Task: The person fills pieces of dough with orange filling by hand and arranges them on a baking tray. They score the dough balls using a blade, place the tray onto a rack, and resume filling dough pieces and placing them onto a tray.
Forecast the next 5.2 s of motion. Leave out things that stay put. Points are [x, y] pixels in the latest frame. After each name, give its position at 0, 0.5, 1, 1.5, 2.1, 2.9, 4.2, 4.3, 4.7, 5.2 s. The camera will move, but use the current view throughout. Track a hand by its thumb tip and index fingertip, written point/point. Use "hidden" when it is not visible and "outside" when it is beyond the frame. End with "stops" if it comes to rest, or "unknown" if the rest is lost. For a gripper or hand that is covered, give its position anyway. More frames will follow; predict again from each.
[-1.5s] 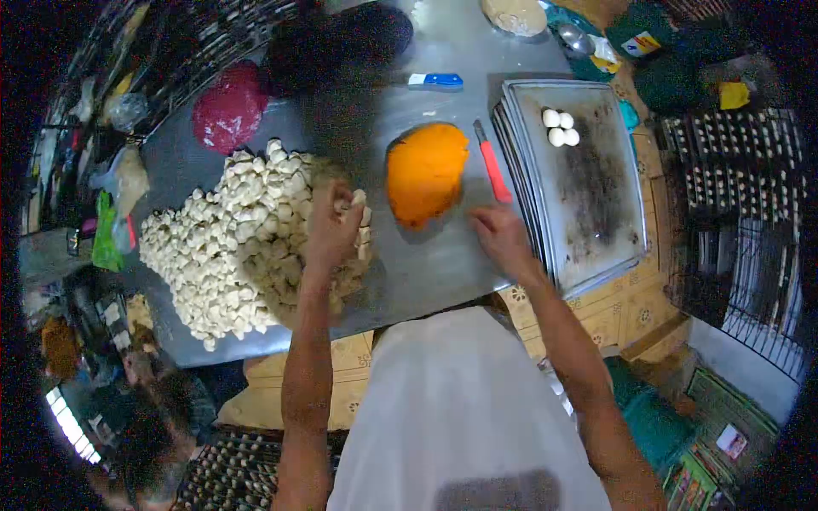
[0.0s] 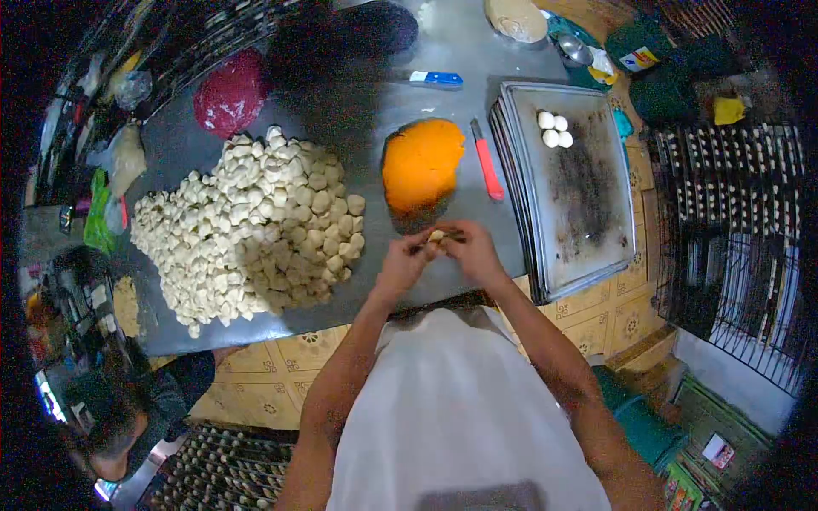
small white dough piece: [436, 238] [440, 250] [449, 247] [467, 241] [570, 126] stops
small white dough piece: hidden hidden hidden hidden hidden [412, 268] [411, 247] [414, 247] [442, 253] hidden
left hand: [432, 244]/[433, 238] [442, 251]/[444, 249] [453, 259]/[451, 237] [459, 231]/[452, 214] [416, 217]/[409, 206] [417, 274]/[413, 262] [427, 239]/[429, 232] [425, 235]/[428, 230] [445, 244]/[447, 242] [445, 252]/[452, 243]
right hand: [439, 246]/[436, 234] [448, 248]/[445, 239] [453, 247]/[452, 243] [477, 234]/[471, 229] [568, 123]/[568, 124] [453, 190]/[452, 178] [430, 244]/[429, 232] [435, 244]/[430, 231] [458, 245]/[453, 236] [448, 244]/[450, 246]

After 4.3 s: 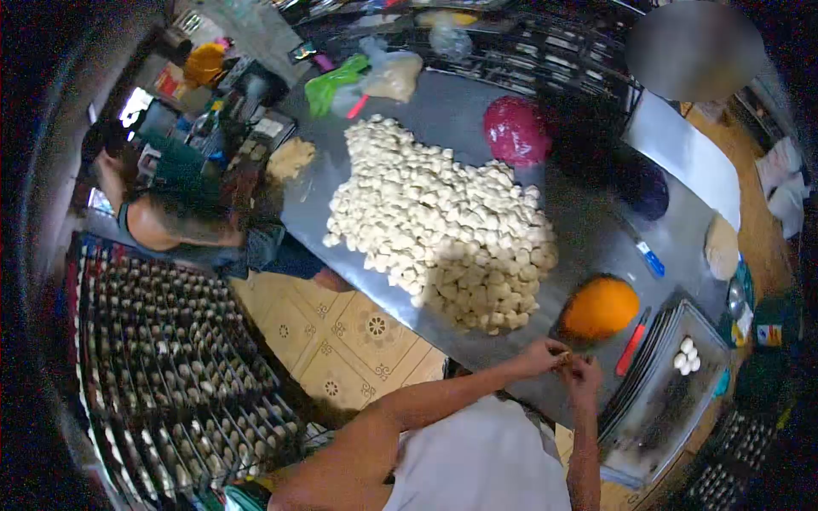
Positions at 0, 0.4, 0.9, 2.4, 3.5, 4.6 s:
small white dough piece: [564, 359] [565, 377] hidden [707, 367] [692, 369] [692, 369]
small white dough piece: hidden hidden hidden hidden [552, 254] [555, 334]
left hand: [571, 357]/[571, 355] [566, 373]/[566, 372] [570, 378]/[576, 376] [685, 359]/[698, 345] [548, 264]/[547, 254] [553, 332]/[554, 337]
right hand: [568, 368]/[572, 357] [574, 381]/[577, 372] [571, 374]/[569, 376] [696, 364]/[703, 356] [579, 347]/[585, 342] [554, 351]/[566, 340]

